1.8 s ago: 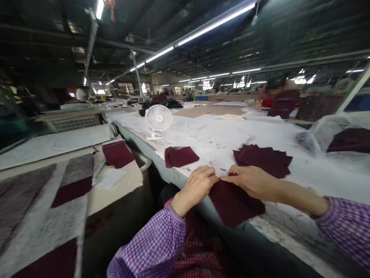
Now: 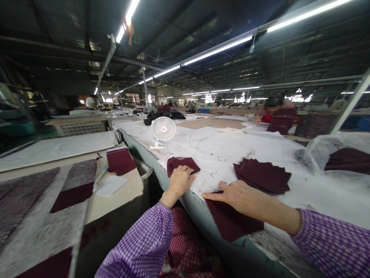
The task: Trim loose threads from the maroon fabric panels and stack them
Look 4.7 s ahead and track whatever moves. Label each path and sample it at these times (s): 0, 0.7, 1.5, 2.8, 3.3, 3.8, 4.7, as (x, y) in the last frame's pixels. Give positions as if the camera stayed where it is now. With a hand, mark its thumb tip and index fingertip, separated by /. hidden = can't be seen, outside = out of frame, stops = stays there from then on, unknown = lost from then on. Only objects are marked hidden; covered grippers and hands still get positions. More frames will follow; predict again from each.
maroon fabric panel: (232, 217) (256, 176) (263, 178) hidden hidden hidden hidden
maroon fabric panel: (184, 164) (198, 166) (195, 175) (261, 142) (215, 179) (207, 219) (216, 229)
left hand: (195, 176)/(196, 172) (193, 168)/(196, 168) (183, 165)/(186, 162) (193, 166)/(193, 161) (182, 159)/(182, 161) (202, 196)/(204, 192) (213, 214)/(215, 190)
right hand: (227, 192)/(205, 194) (261, 164)/(251, 162) (207, 173)/(205, 162) (269, 127)/(269, 131) (218, 166)/(217, 169) (220, 240)/(219, 246) (219, 177)/(210, 176)

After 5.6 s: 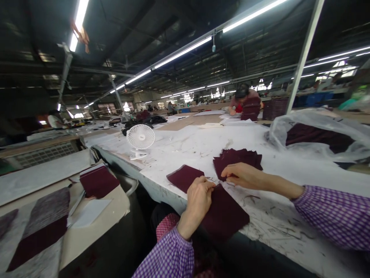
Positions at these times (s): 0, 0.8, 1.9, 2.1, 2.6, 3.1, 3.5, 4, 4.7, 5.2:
maroon fabric panel: (223, 212) (225, 214) (222, 215) (222, 216) (220, 216) (219, 216) (220, 214) (235, 166) hidden hidden
maroon fabric panel: (184, 177) (184, 177) (184, 177) (184, 177) (184, 177) (184, 177) (185, 177) (194, 183) (216, 209) (215, 208)
left hand: (211, 187)/(218, 187) (214, 186)/(219, 190) (202, 193)/(204, 195) (202, 194)/(204, 196) (192, 196)/(195, 197) (182, 195)/(186, 197) (187, 186)/(186, 181) (192, 191)/(194, 193) (211, 187)/(205, 185) (207, 183)/(210, 182)
right hand: (229, 181)/(222, 181) (223, 184)/(224, 188) (222, 192)/(210, 197) (221, 191)/(205, 196) (219, 188)/(197, 197) (214, 187)/(190, 198) (205, 195)/(196, 190) (231, 147)/(228, 149) (216, 193)/(216, 187) (216, 184)/(217, 184)

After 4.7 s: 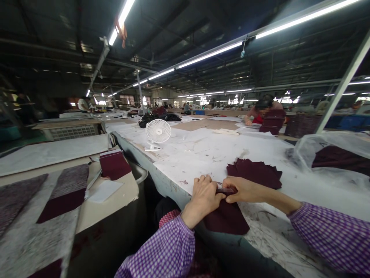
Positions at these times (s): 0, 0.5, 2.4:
left hand: (225, 192)/(217, 189) (220, 187)/(222, 187) (207, 188)/(209, 194)
right hand: (228, 199)/(229, 193) (229, 190)/(230, 191) unknown

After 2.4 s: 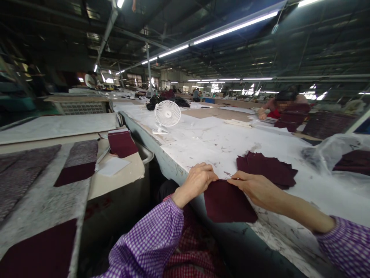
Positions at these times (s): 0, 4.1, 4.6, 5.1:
left hand: (217, 177)/(218, 183) outside outside outside

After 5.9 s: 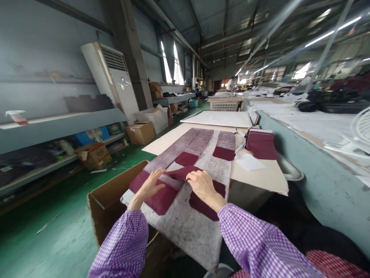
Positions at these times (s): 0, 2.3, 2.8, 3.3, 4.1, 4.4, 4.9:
bunch of maroon panels with grey interfacing: (178, 176) hidden (180, 180) (181, 181) (179, 176) (176, 175) (169, 172)

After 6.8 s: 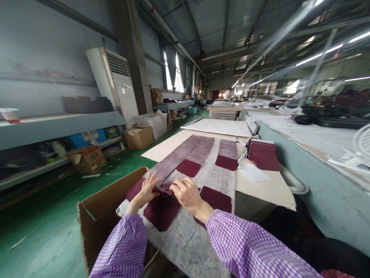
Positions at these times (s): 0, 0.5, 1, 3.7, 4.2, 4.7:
bunch of maroon panels with grey interfacing: (163, 203) (171, 211) (314, 234) outside stops
right hand: (173, 187)/(173, 189) (177, 203)/(175, 203) (326, 191)/(317, 183) unknown

